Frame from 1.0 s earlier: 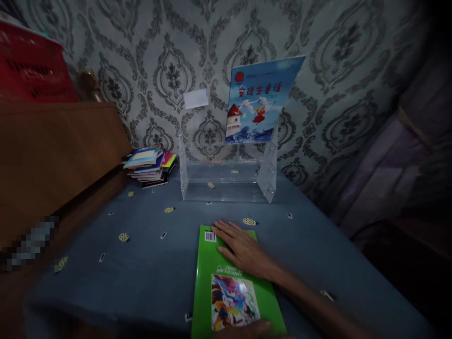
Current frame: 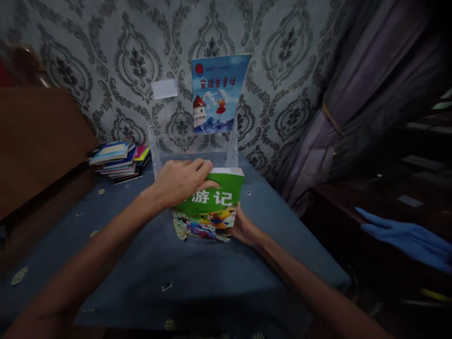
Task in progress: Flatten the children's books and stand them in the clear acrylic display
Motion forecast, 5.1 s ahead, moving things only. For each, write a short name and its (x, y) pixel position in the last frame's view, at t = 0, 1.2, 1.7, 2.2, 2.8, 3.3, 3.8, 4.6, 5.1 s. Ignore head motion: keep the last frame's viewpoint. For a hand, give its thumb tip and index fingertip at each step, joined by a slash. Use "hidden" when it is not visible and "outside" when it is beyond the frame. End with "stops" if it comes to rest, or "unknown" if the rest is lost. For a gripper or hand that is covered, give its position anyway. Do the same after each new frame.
green children's book: (206, 205) (201, 217) stops
left hand: (219, 182)/(202, 172) (183, 204)/(180, 193) (185, 206)/(181, 193) (196, 206)/(196, 192) (216, 215)/(220, 199) (219, 224)/(226, 209) (222, 237)/(233, 218) (228, 266)/(245, 241) (238, 283)/(232, 238)
right hand: (226, 200)/(203, 204) (186, 206)/(179, 198) (206, 195)/(200, 190) (213, 185)/(205, 186) (214, 186)/(205, 185) (211, 188)/(204, 186) (211, 189)/(204, 187) (211, 189)/(203, 188) (208, 198)/(203, 190)

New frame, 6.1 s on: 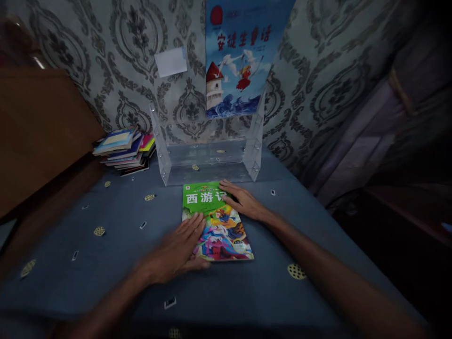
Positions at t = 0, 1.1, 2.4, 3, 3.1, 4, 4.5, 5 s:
left hand: (206, 265)/(208, 220) (201, 203)/(199, 186) (201, 204)/(196, 188) (201, 205)/(200, 196) (202, 199)/(204, 195) (192, 203)/(189, 192) (191, 206)/(186, 195) (193, 206)/(186, 195)
right hand: (221, 198)/(215, 187) (212, 194)/(208, 185) (231, 252)/(230, 224) (236, 279)/(236, 237) (234, 286)/(236, 238) (229, 257)/(228, 226) (217, 202)/(219, 190) (200, 194)/(204, 198)

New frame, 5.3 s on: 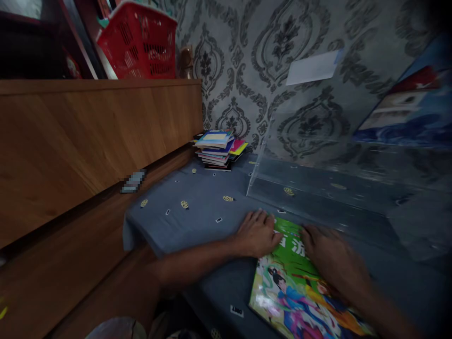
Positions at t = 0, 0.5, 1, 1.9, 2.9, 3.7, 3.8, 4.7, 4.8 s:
green children's book: (302, 279) (302, 279) (302, 279) (302, 279) (302, 279) (302, 279) (309, 289) (318, 279) (323, 272)
left hand: (282, 234)/(272, 215) (279, 235)/(273, 218) (272, 233)/(272, 221) (297, 246)/(294, 224) outside/(385, 312) (293, 251)/(277, 219) (287, 244)/(271, 218) (290, 198)/(298, 213) (295, 188)/(302, 203)
right hand: (304, 232)/(302, 231) (316, 248)/(316, 233) (333, 269)/(332, 247) (356, 252)/(341, 235) (377, 246)/(349, 232) (337, 262)/(333, 242) (336, 262)/(332, 243) (400, 267)/(370, 246) (422, 262)/(367, 242)

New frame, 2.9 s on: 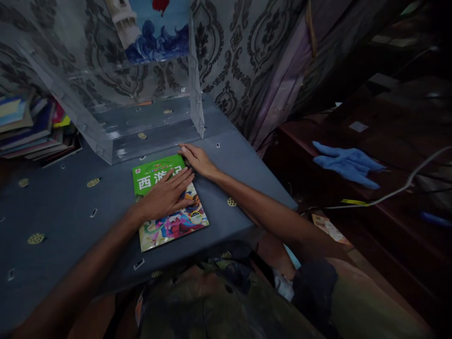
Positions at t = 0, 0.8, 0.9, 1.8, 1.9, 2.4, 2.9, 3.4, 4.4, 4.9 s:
green children's book: (167, 200) (167, 200) (170, 199) (167, 190) (164, 186) (145, 212) (165, 233) (167, 200) stops
left hand: (195, 201)/(196, 177) (150, 187)/(135, 171) (145, 185)/(134, 173) (122, 150)/(140, 156) (113, 140)/(134, 147) (18, 179)/(108, 192) (95, 219)/(126, 216) (127, 184)/(140, 183) (150, 177)/(150, 168) (173, 170)/(174, 158)
right hand: (179, 146)/(174, 145) (173, 170)/(171, 159) (173, 171)/(171, 159) (185, 152)/(182, 147) (185, 144)/(177, 147) (178, 205)/(161, 185) (199, 239)/(177, 237) (197, 201)/(173, 201) (184, 152)/(177, 145) (183, 150)/(179, 142)

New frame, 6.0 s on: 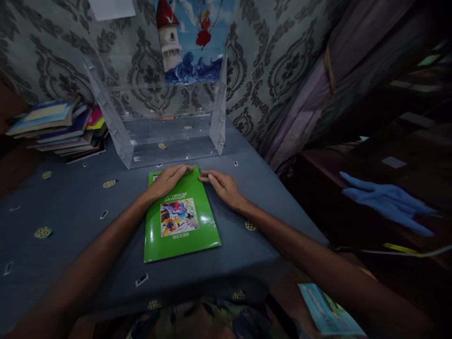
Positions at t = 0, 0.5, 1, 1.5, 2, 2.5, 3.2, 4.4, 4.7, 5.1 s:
green children's book: (179, 212) (179, 212) (179, 212) (179, 212) (179, 212) (179, 212) (179, 212) (178, 212) (177, 229) (182, 285)
left hand: (188, 166)/(195, 171) (188, 168)/(195, 172) (188, 167)/(195, 173) (186, 165)/(194, 173) (183, 161)/(193, 171) (164, 152)/(179, 160) (147, 146)/(166, 154) (184, 213)/(187, 191) (188, 273)/(191, 227) outside/(202, 300)
right hand: (206, 174)/(197, 175) (217, 204)/(201, 200) (229, 248)/(208, 234) (199, 276)/(187, 246) (145, 303)/(138, 256) (154, 255)/(136, 241) (169, 196)/(157, 182) (198, 218)/(190, 196) (203, 254)/(192, 221) outside/(207, 299)

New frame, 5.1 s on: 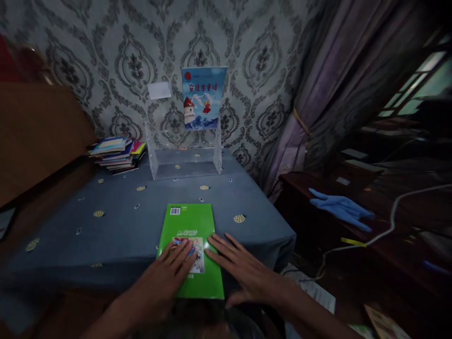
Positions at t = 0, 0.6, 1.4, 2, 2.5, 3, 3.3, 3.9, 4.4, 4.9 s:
green children's book: (189, 248) (189, 182) (191, 179) (204, 99) (204, 110) (204, 120) stops
left hand: (175, 295)/(201, 255) (166, 174)/(165, 163) (172, 172)/(168, 173) (185, 93)/(187, 95) (188, 107)/(190, 106) unknown
right hand: (222, 295)/(204, 251) (213, 177)/(207, 180) (210, 166)/(206, 163) (222, 97)/(219, 96) (221, 107)/(219, 106) (223, 115)/(218, 112) (223, 116)/(219, 113) (226, 104)/(222, 102) (225, 85)/(216, 94) (223, 88)/(218, 98)

